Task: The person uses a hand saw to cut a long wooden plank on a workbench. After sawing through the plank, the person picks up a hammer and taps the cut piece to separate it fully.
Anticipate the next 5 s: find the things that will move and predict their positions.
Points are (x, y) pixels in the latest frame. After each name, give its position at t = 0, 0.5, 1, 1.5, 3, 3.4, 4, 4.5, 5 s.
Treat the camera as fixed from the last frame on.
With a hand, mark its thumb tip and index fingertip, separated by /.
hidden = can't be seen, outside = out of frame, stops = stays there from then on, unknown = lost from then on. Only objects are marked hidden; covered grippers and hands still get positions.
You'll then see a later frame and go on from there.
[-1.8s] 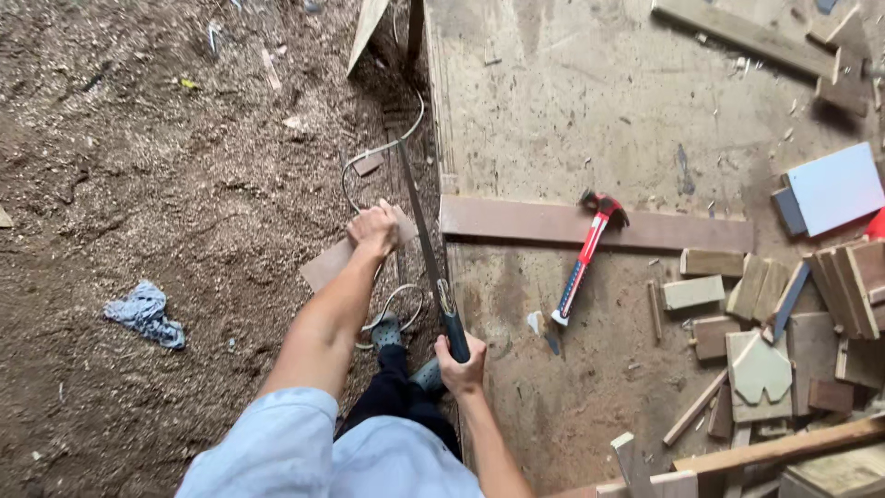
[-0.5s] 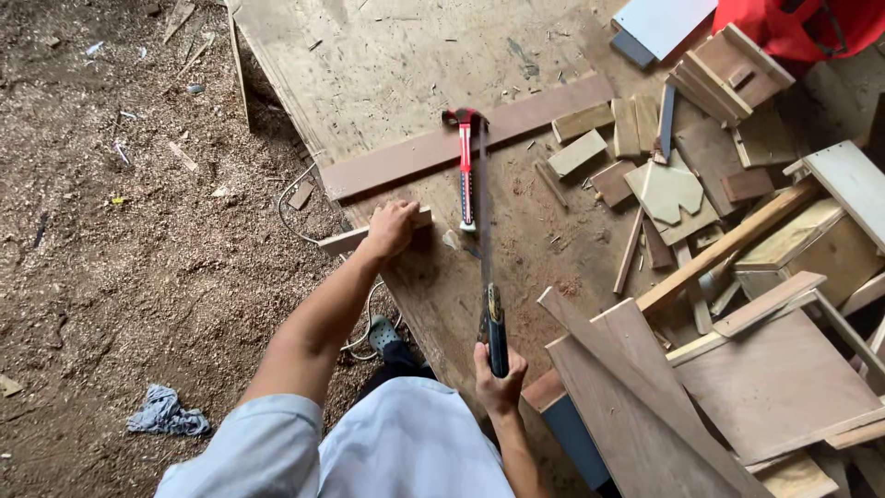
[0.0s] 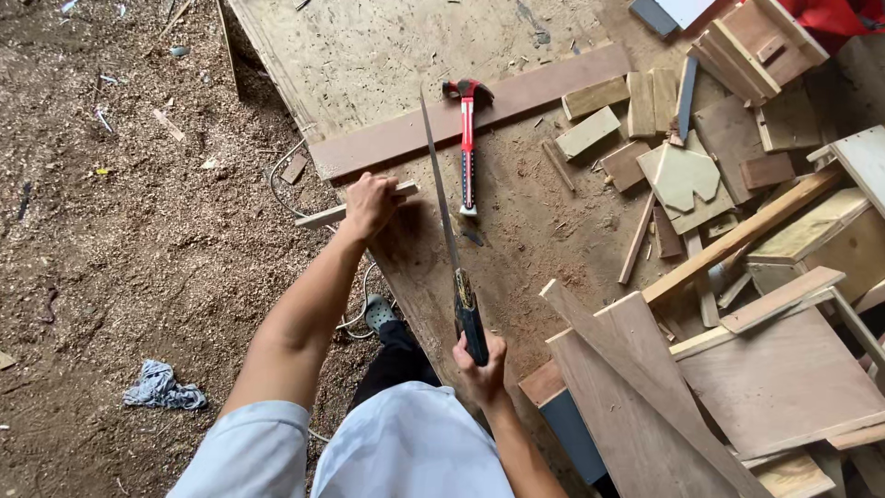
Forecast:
black hand saw: (451, 242) (440, 207) (425, 163) (425, 193) (420, 171) (417, 192) (444, 180) (423, 181) (415, 174)
short plywood piece: (358, 208) (334, 158) stops
left hand: (404, 192)/(390, 195) (383, 144)/(365, 141) (378, 145)/(370, 157) (388, 150)/(371, 152) (389, 156)/(372, 149) (391, 155)/(370, 149) (387, 155)/(368, 148) (374, 147)/(366, 154) (391, 155)/(366, 155)
right hand: (455, 346)/(464, 359) (444, 299)/(456, 318) (431, 246)/(442, 267) (441, 276)/(448, 295) (440, 258)/(446, 277) (439, 277)/(445, 296) (458, 278)/(463, 299) (434, 258)/(440, 277) (429, 254)/(436, 274)

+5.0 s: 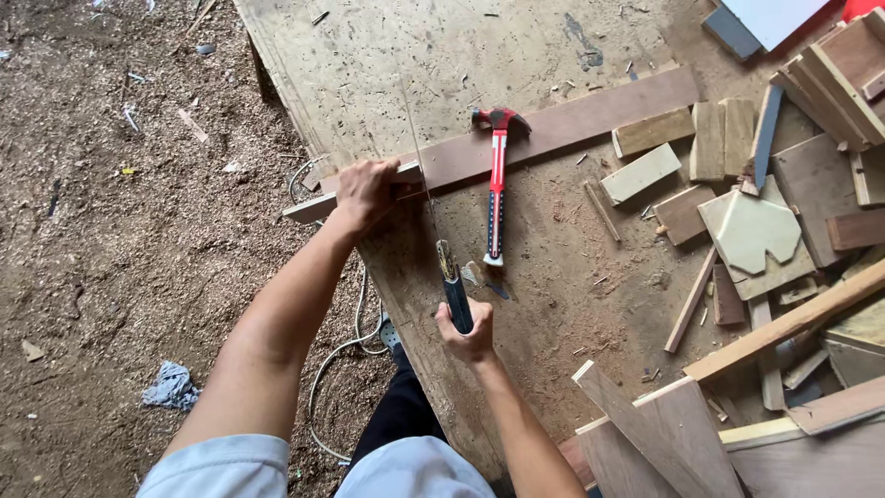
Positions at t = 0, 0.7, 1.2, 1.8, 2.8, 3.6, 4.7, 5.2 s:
black hand saw: (433, 214) (438, 220) (442, 212) (444, 221) (451, 279) (551, 256) (567, 245) (567, 245)
red claw hammer: (498, 178) (498, 178) (498, 178) (498, 178) (498, 178) (498, 178) (489, 177) (471, 279)
short plywood piece: (353, 194) (355, 196) (354, 195) (353, 191) (375, 279) (382, 290) (398, 267) (398, 271)
left hand: (411, 184)/(384, 183) (387, 166)/(383, 181) (410, 183)/(388, 183) (411, 173)/(389, 182) (432, 268)/(413, 263) (419, 269)/(417, 260) (437, 272)/(434, 238) (437, 277)/(435, 243)
right hand: (444, 306)/(450, 330) (443, 308)/(447, 324) (444, 306)/(447, 328) (450, 325)/(453, 346) (467, 417)/(472, 429) (481, 346)/(503, 350) (483, 216)/(514, 183) (467, 303)/(471, 310)

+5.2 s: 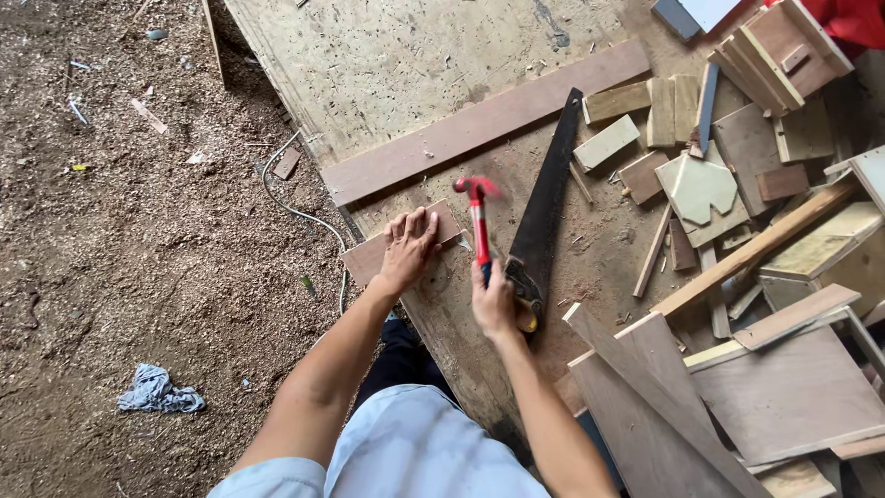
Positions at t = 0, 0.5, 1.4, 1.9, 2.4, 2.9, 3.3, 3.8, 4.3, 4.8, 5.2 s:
red claw hammer: (480, 238) (469, 258) (478, 266) (469, 280) (468, 282) (482, 267) (484, 277) (484, 266) (480, 257) (465, 255) (479, 250)
right hand: (473, 264)/(476, 271) (469, 281)/(472, 287) (475, 291)/(478, 298) (476, 296)/(479, 301) (475, 297)/(480, 298) (483, 284)/(480, 291) (483, 294)/(478, 304) (482, 277)/(472, 288) (479, 271)/(477, 283) (468, 268)/(470, 283) (479, 262)/(477, 274)

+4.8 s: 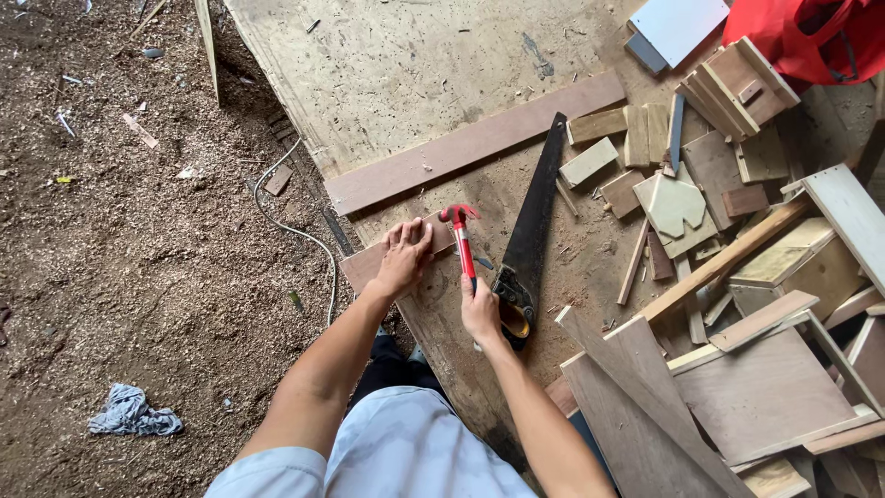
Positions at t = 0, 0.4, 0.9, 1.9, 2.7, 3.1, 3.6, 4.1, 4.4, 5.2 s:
red claw hammer: (466, 260) (479, 256) (476, 254) (494, 281) (494, 281) (494, 281) (473, 277) (471, 276) (462, 277) (485, 297)
short plywood piece: (397, 253) (400, 255) (400, 255) (445, 285) (433, 266) (437, 258) (427, 237) (441, 233) stops
left hand: (430, 254)/(434, 227) (432, 256)/(432, 226) (430, 257)/(433, 227) (473, 307)/(482, 269) (435, 267)/(449, 247) (443, 256)/(448, 260) (435, 233)/(442, 232) (447, 237)/(456, 226) (451, 237)/(461, 223) (449, 230)/(459, 222)
right hand: (464, 276)/(465, 292) (474, 271)/(471, 283) (471, 271)/(472, 281) (505, 271)/(505, 264) (530, 276)/(510, 290) (478, 284)/(478, 284) (465, 307)/(476, 304) (451, 289)/(469, 286) (445, 285)/(467, 281) (487, 281)/(491, 285)

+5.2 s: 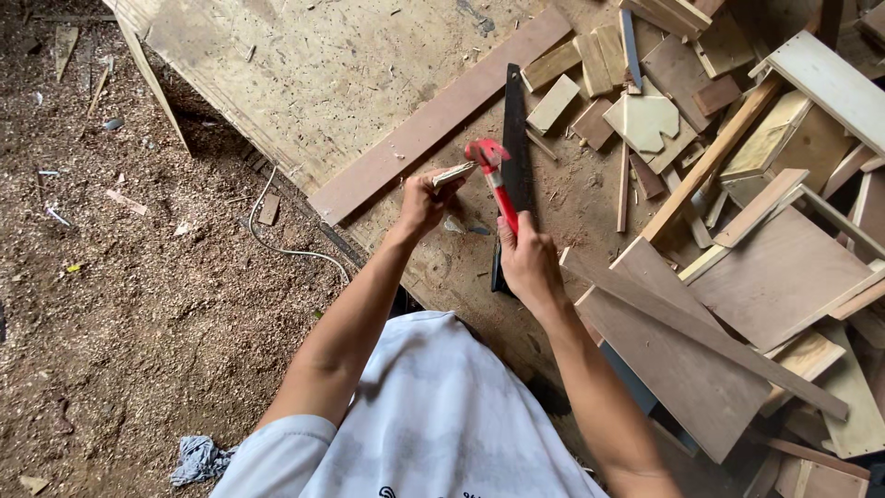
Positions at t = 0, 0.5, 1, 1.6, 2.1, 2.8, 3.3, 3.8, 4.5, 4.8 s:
red claw hammer: (507, 212) (525, 214) (520, 205) (494, 228) (507, 220) (520, 213) (496, 229) (526, 221) (483, 230) (470, 234)
right hand: (505, 217)/(510, 222) (520, 219)/(520, 231) (525, 218)/(522, 226) (497, 228)/(503, 244) (515, 223)/(516, 234) (515, 229)/(520, 225) (500, 232)/(506, 244) (526, 233)/(524, 239) (488, 238)/(496, 250) (482, 248)/(491, 261)

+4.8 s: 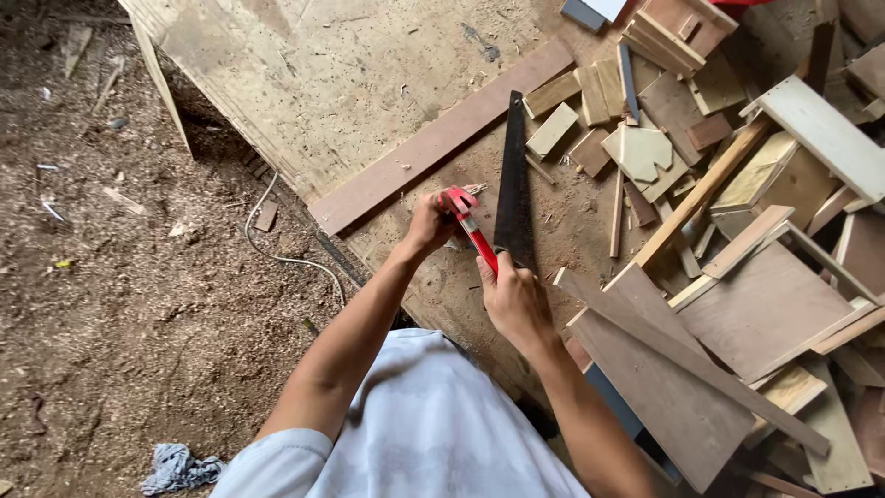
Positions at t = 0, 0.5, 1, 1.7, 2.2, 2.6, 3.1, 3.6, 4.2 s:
red claw hammer: (484, 250) (514, 245) (533, 230) (510, 240) (510, 241) (508, 245) (514, 250) (531, 258) (527, 248)
short plywood piece: (454, 203) (456, 209) (459, 207) (454, 209) (455, 213) (455, 211) (455, 214) (458, 231) (457, 202)
left hand: (463, 209)/(474, 202) (468, 209)/(476, 197) (467, 210)/(476, 196) (464, 212)/(474, 198) (466, 213)/(476, 201) (464, 211)/(474, 198) (465, 215)/(473, 199) (462, 187)/(457, 199) (467, 200)/(470, 187)
right hand: (485, 266)/(492, 279) (510, 256)/(518, 269) (523, 241)/(525, 255) (508, 252)/(510, 265) (509, 252)/(515, 270) (505, 250)/(510, 262) (507, 251)/(505, 268) (526, 257)/(517, 276) (517, 258)/(519, 274)

